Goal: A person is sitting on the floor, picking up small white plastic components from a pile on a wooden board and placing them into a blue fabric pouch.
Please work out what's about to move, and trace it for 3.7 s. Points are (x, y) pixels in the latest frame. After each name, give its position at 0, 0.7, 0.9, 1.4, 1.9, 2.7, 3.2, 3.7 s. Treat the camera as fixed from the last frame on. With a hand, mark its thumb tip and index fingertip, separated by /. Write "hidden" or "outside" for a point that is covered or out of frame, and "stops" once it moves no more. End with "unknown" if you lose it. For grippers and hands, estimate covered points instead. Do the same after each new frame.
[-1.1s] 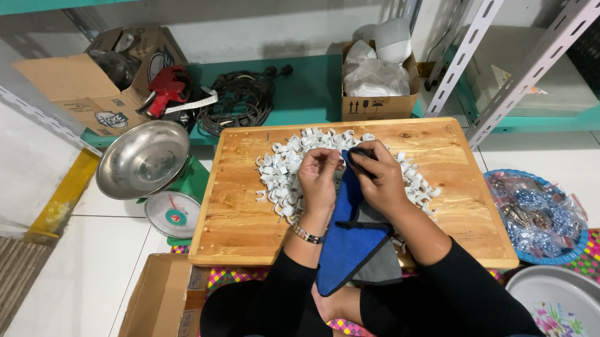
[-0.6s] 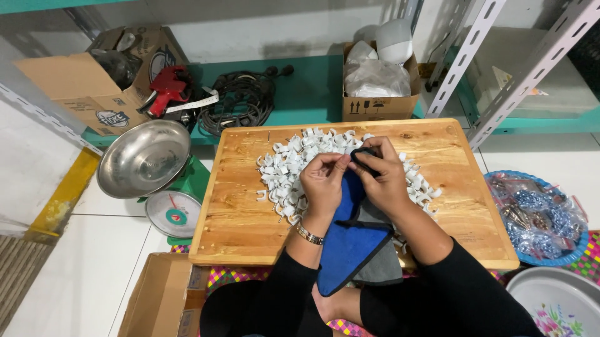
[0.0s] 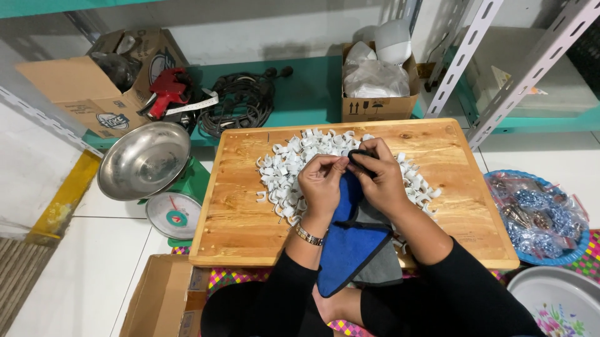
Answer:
small white plastic clip: hidden (351, 165) (353, 163) (349, 158) (337, 152) (336, 151) (338, 151) (342, 153)
left hand: (346, 157)/(342, 160) (356, 163)/(347, 159) (355, 162)/(347, 155) (359, 164)/(352, 146) (343, 155)/(337, 143) (344, 155)/(336, 145) (344, 154)/(337, 144) (350, 158)/(339, 147)

